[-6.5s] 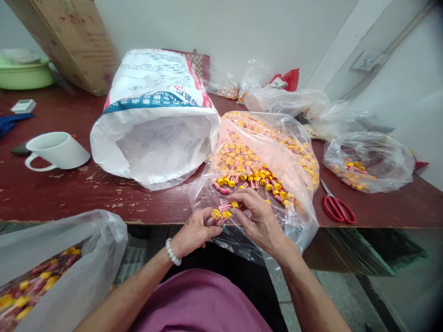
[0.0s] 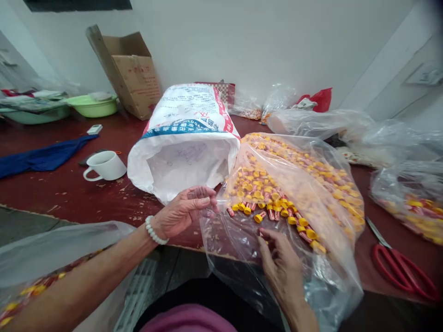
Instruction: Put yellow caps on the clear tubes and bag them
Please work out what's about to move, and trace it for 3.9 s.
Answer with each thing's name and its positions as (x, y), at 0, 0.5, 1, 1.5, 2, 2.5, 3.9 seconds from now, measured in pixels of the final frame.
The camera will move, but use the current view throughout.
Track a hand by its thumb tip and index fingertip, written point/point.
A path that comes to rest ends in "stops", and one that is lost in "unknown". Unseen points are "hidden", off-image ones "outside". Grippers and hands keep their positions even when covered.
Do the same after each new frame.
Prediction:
yellow cap with red insert: (265, 243) (265, 243) (256, 245) (230, 250) (221, 226) (206, 230) (206, 245)
clear plastic tube: (199, 194) (213, 238) (216, 247) (219, 252) (221, 240) (208, 245) (203, 264)
clear plastic tube: hidden hidden hidden hidden (223, 259) (248, 258) (217, 251)
left hand: (211, 200)/(214, 194) (229, 249)/(232, 237) (233, 256)/(236, 242) (237, 265)/(238, 261) (233, 236)/(238, 230) (208, 227)/(215, 239) (216, 253)/(222, 248)
right hand: (264, 240)/(263, 233) (288, 241)/(281, 233) (254, 246)/(250, 241) (230, 269)/(232, 251) (219, 265)/(226, 257) (258, 270)/(259, 252) (249, 226)/(248, 219)

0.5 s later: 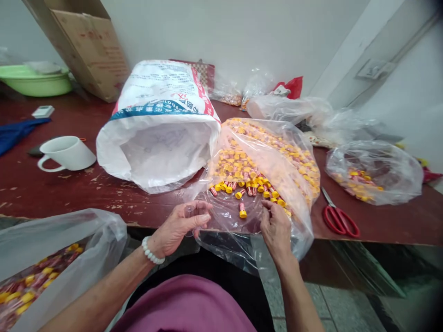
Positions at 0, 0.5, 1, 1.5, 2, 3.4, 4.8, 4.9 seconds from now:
yellow cap with red insert: (242, 212) (235, 213) (212, 219) (204, 201) (189, 205) (190, 219) (192, 225) (190, 226)
clear plastic tube: (196, 210) (200, 219) (203, 222) (204, 211) (191, 216) (188, 234) (190, 240) (188, 241)
clear plastic tube: hidden hidden hidden (206, 226) (228, 222) (201, 221) (204, 238) (203, 238)
yellow cap with red insert: (239, 195) (239, 195) (239, 195) (239, 195) (239, 195) (237, 196) (212, 224) (211, 225)
left hand: (211, 216)/(213, 208) (215, 223)/(218, 213) (219, 229)/(220, 226) (214, 206)/(219, 202) (190, 201)/(198, 210) (200, 222)/(206, 219) (207, 233)/(209, 230) (206, 233)/(209, 230)
right hand: (260, 207)/(256, 202) (232, 212)/(230, 210) (213, 232)/(214, 218) (203, 232)/(209, 226) (236, 230)/(237, 217) (229, 199)/(228, 194) (197, 259)/(204, 225) (196, 256)/(203, 226)

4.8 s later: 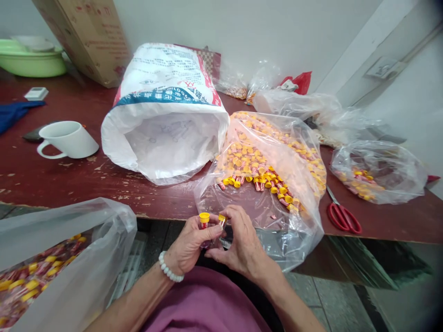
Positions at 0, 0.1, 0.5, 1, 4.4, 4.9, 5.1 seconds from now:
yellow cap with red insert: (204, 219) (203, 220) (42, 245) (96, 264) hidden hidden hidden
clear plastic tube: (205, 233) (203, 234) (44, 265) (98, 290) hidden hidden hidden
clear plastic tube: (219, 231) (218, 232) (93, 244) (118, 280) hidden hidden hidden
yellow cap with red insert: (221, 219) (220, 219) (85, 222) (113, 256) hidden hidden hidden
left hand: (224, 228)/(223, 225) (222, 227)/(222, 224) (101, 238)/(97, 219) (122, 260)/(138, 246) unknown
right hand: (211, 252)/(219, 220) (210, 249)/(218, 220) (231, 206)/(241, 185) (128, 306)/(141, 227) unknown

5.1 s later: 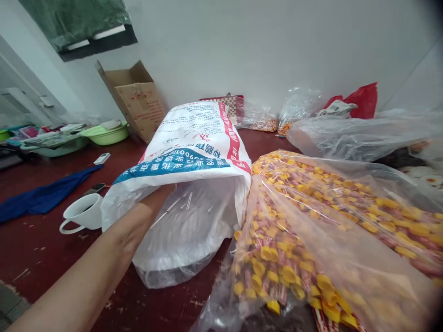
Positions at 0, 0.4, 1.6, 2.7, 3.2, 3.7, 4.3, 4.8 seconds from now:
yellow cap with red insert: hidden hidden hidden outside (173, 245) (204, 246) outside outside

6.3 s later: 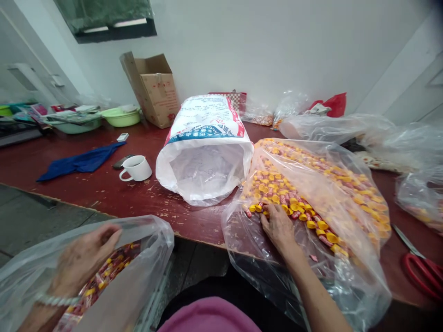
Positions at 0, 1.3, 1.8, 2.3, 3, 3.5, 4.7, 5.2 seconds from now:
yellow cap with red insert: hidden hidden hidden (269, 219) (227, 236) (224, 227) (182, 227) hidden
clear plastic tube: hidden hidden hidden (197, 180) (219, 240) (218, 235) hidden hidden
left hand: (132, 226)/(132, 224) (189, 170)/(195, 168) (197, 173)/(198, 173) (203, 185)/(204, 181) (231, 248)/(232, 239) (229, 239)/(227, 228) (198, 224)/(203, 235) unknown
right hand: (265, 213)/(263, 209) (269, 221)/(267, 215) (269, 221)/(267, 216) (263, 221)/(266, 214) (229, 262)/(227, 239) (256, 208)/(256, 207) (264, 223)/(262, 214) (245, 210)/(243, 212)

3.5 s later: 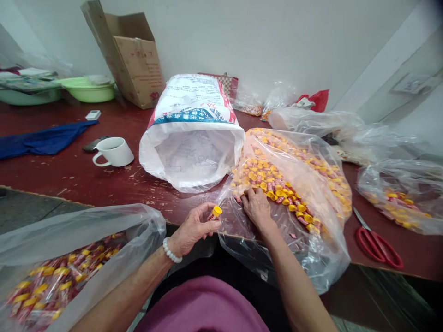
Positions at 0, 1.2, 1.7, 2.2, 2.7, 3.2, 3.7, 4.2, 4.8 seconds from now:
yellow cap with red insert: (217, 212) (174, 213) hidden hidden hidden hidden hidden hidden hidden
yellow cap with red insert: hidden hidden hidden hidden (258, 222) (249, 221) (251, 219) (247, 207) (226, 222)
clear plastic tube: hidden hidden hidden hidden hidden hidden hidden (216, 222) (226, 235)
left hand: (222, 223)/(220, 214) (192, 210)/(197, 220) unknown
right hand: (245, 195)/(245, 193) (254, 207)/(252, 199) (235, 197)/(232, 198) (236, 200)/(233, 198) (254, 223)/(255, 219) (246, 223)/(245, 218) (248, 220)/(248, 215) (244, 210)/(245, 207) (244, 214)/(243, 205)

